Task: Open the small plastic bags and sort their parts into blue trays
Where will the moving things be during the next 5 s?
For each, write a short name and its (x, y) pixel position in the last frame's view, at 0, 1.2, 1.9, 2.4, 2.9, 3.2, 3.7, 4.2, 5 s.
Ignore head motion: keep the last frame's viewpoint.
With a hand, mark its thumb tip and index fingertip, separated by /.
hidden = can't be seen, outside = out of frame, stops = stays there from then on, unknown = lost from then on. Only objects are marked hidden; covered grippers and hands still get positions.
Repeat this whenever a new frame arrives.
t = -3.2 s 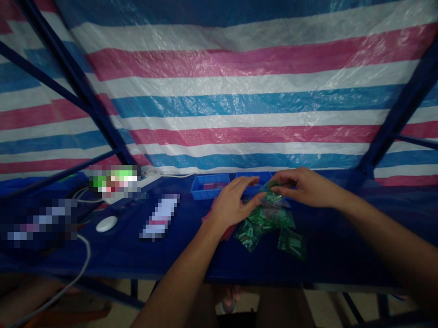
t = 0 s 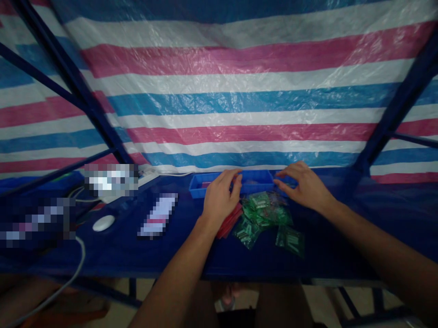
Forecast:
small green plastic bag: (246, 233) (266, 184) (264, 186) (268, 177) hidden hidden hidden hidden hidden
small green plastic bag: hidden hidden hidden hidden hidden (258, 204) (257, 189) (260, 196) (265, 193)
left hand: (242, 180)/(245, 172) (263, 198)/(269, 186) (266, 200)/(268, 184) (254, 187)/(259, 180) (251, 187)/(255, 183) (252, 188)/(257, 185) (260, 194)/(261, 176) (264, 204)/(268, 186) (261, 197)/(267, 181)
right hand: (277, 183)/(277, 179) (270, 183)/(271, 173) (268, 184)/(269, 174) (275, 177)/(275, 176) (271, 195)/(267, 190) (264, 210)/(258, 202) (264, 196)/(260, 190) (265, 191)/(261, 183) (268, 184)/(273, 193)

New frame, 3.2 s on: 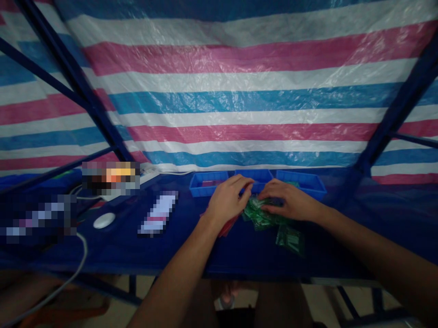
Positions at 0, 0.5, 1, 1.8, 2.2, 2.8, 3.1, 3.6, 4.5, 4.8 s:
small green plastic bag: (257, 203) (257, 188) (260, 195) (265, 192) (260, 184) (292, 173) (292, 176) (291, 184) hidden hidden
left hand: (252, 187)/(257, 184) (259, 193)/(261, 175) (264, 203)/(268, 185) (261, 196)/(267, 180) (260, 190)/(260, 183) (261, 206)/(261, 192) (256, 202)/(259, 197) (261, 197)/(261, 182) (260, 194)/(265, 190) (260, 194)/(261, 192)
right hand: (264, 209)/(257, 201) (263, 194)/(260, 189) (265, 190)/(261, 182) (268, 183)/(273, 192) (266, 189)/(264, 180) (288, 172)/(287, 170) (272, 190)/(270, 187) (272, 186)/(269, 183) (267, 186)/(263, 179) (265, 192)/(263, 189)

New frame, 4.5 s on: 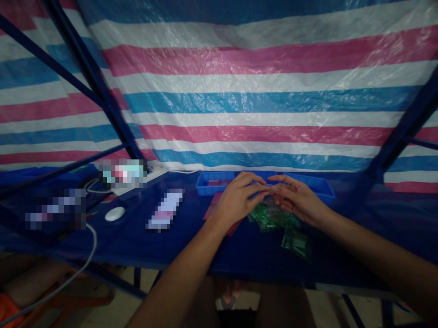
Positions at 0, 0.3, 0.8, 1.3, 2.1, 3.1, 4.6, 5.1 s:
small clear plastic bag: (270, 194) (268, 194) (268, 195) (267, 196) (270, 199) (263, 186) (265, 185) (269, 189)
left hand: (267, 195)/(272, 191) (266, 195)/(268, 193) (265, 196)/(269, 195) (264, 200)/(267, 197) (268, 203)/(270, 200) (260, 188)/(260, 179) (264, 191)/(267, 177) (264, 191)/(268, 184)
right hand: (274, 187)/(270, 180) (271, 193)/(269, 190) (272, 192)/(270, 191) (270, 195)/(268, 194) (272, 203)/(273, 197) (273, 192)/(266, 187) (273, 190)/(269, 183) (271, 192)/(272, 185)

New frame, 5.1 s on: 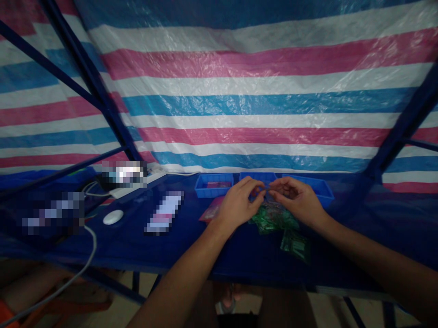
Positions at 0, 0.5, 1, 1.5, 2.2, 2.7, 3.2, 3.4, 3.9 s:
small clear plastic bag: (268, 191) (264, 188) (266, 186) (263, 179) (265, 180) hidden hidden hidden hidden
small clear plastic bag: hidden hidden hidden hidden hidden hidden (271, 207) (270, 205) (268, 198)
left hand: (263, 193)/(267, 186) (259, 191)/(265, 188) (264, 190)/(265, 182) (262, 186)/(264, 184) (257, 190)/(259, 171) (255, 188)/(259, 176) (255, 188)/(260, 178) (255, 189)/(260, 177) (261, 196)/(267, 179)
right hand: (270, 194)/(271, 187) (271, 195)/(267, 190) (274, 191)/(270, 187) (275, 192)/(268, 187) (276, 183)/(269, 180) (266, 212)/(258, 205) (267, 209)/(259, 207) (268, 206)/(260, 204) (271, 196)/(264, 193)

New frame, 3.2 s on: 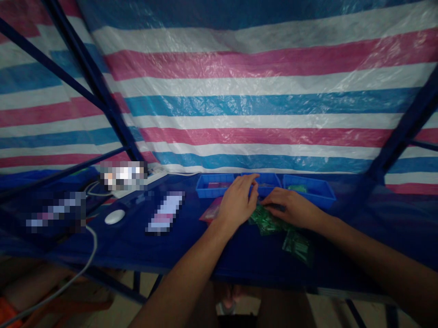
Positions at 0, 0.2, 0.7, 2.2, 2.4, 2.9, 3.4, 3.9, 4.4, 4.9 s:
small clear plastic bag: (272, 208) (271, 206) (269, 199) (273, 197) (274, 197) (272, 192) (276, 190) (274, 191) (272, 190) (271, 194)
left hand: (256, 189)/(261, 178) (257, 189)/(261, 178) (263, 196)/(269, 180) (272, 211)/(273, 175) (275, 211)/(274, 174) (268, 197)/(268, 169) (273, 202)/(278, 180) (273, 199)/(276, 186) (269, 195)/(273, 184) (266, 200)/(271, 184)
right hand: (269, 210)/(260, 207) (269, 206)/(261, 205) (273, 196)/(265, 194) (277, 191)/(270, 188) (278, 189)/(272, 186) (273, 192)/(271, 180) (276, 188)/(276, 177) (278, 185)/(274, 179) (276, 191)/(273, 183) (271, 198)/(269, 187)

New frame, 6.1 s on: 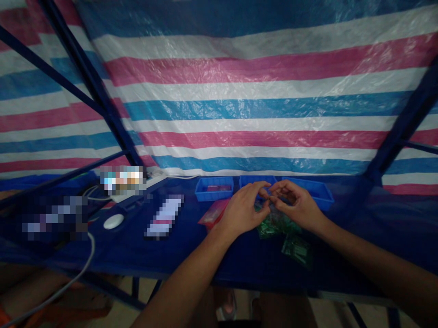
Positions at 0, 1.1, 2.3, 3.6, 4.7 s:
small clear plastic bag: (270, 198) (266, 191) (261, 177) (267, 195) (268, 197)
left hand: (267, 204)/(272, 187) (262, 195)/(265, 191) (250, 187)/(250, 171) (263, 200)/(267, 190) (266, 198)/(271, 190)
right hand: (271, 199)/(271, 192) (272, 197)/(269, 193) (275, 192)/(269, 177) (269, 200)/(268, 192) (271, 198)/(273, 192)

